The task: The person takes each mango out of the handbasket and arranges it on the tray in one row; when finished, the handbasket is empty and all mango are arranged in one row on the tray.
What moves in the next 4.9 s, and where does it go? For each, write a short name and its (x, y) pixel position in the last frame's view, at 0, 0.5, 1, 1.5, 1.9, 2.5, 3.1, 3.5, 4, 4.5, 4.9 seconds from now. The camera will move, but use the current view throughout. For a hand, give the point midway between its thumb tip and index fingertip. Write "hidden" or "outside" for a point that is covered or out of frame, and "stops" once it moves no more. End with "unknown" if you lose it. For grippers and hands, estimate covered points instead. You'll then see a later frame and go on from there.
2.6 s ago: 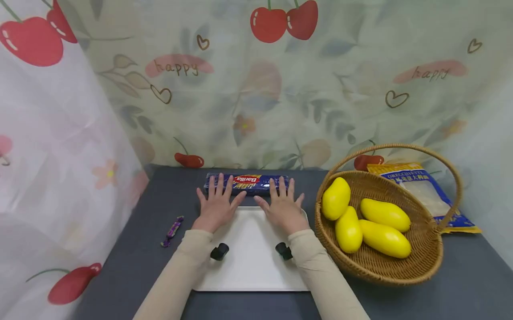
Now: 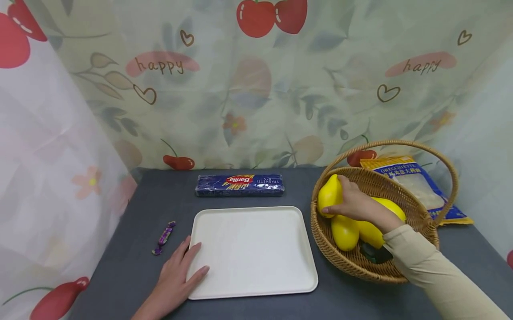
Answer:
yellow mango: (330, 196) (331, 195) (334, 197) (346, 202) (332, 215) (257, 229) (214, 231) (206, 235) stops
right hand: (327, 191) (328, 190) (331, 194) (342, 196) (329, 211) (254, 224) (213, 225) (206, 227) (202, 228) (203, 228) (208, 224)

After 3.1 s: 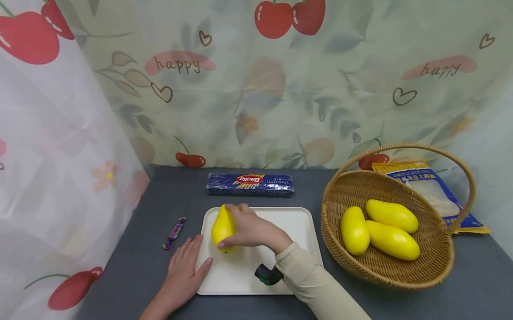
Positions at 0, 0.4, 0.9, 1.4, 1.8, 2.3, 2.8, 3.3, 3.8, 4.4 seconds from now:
yellow mango: (224, 228) (215, 232) stops
right hand: (223, 222) (216, 224) (212, 225) (213, 225) (218, 222) (281, 223) (343, 212) (346, 222) (344, 223) (344, 225)

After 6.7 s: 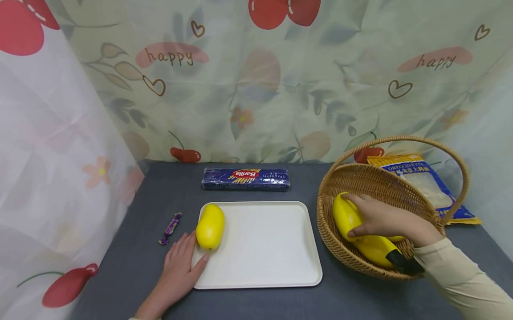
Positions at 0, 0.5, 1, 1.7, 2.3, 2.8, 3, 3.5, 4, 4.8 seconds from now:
yellow mango: (347, 216) (349, 210) (345, 207) (323, 205) (274, 213) (249, 224) (244, 224) (239, 225) stops
right hand: (339, 213) (341, 205) (338, 204) (318, 201) (274, 210) (249, 218) (245, 218) (242, 220) stops

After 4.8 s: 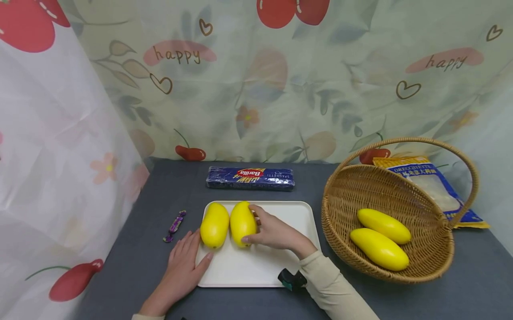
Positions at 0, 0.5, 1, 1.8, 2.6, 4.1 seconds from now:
right hand: (245, 219) (245, 220) (247, 220) (342, 211) (368, 217) (375, 215)

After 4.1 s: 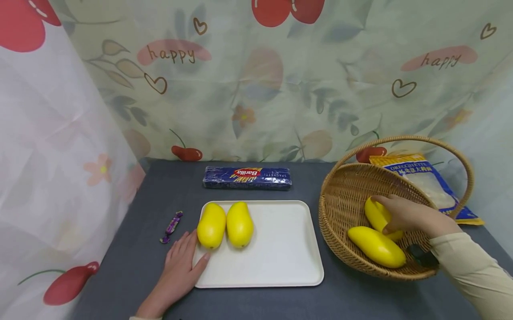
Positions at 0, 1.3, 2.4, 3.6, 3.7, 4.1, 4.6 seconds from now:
yellow mango: (381, 218) (383, 215) (371, 211) (320, 214) (311, 215) (288, 219) (272, 224)
right hand: (372, 213) (375, 209) (362, 208) (315, 213) (307, 214) (286, 217) (272, 220)

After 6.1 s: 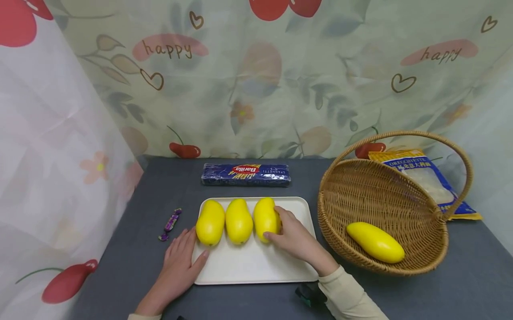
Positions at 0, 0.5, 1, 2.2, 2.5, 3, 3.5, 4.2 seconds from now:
yellow mango: (376, 242) (376, 242) (376, 242) (376, 242) (376, 242) (373, 242) (373, 242) (372, 231)
right hand: (269, 217) (268, 216) (268, 216) (352, 218) (366, 228) (363, 230) (364, 232) (364, 222)

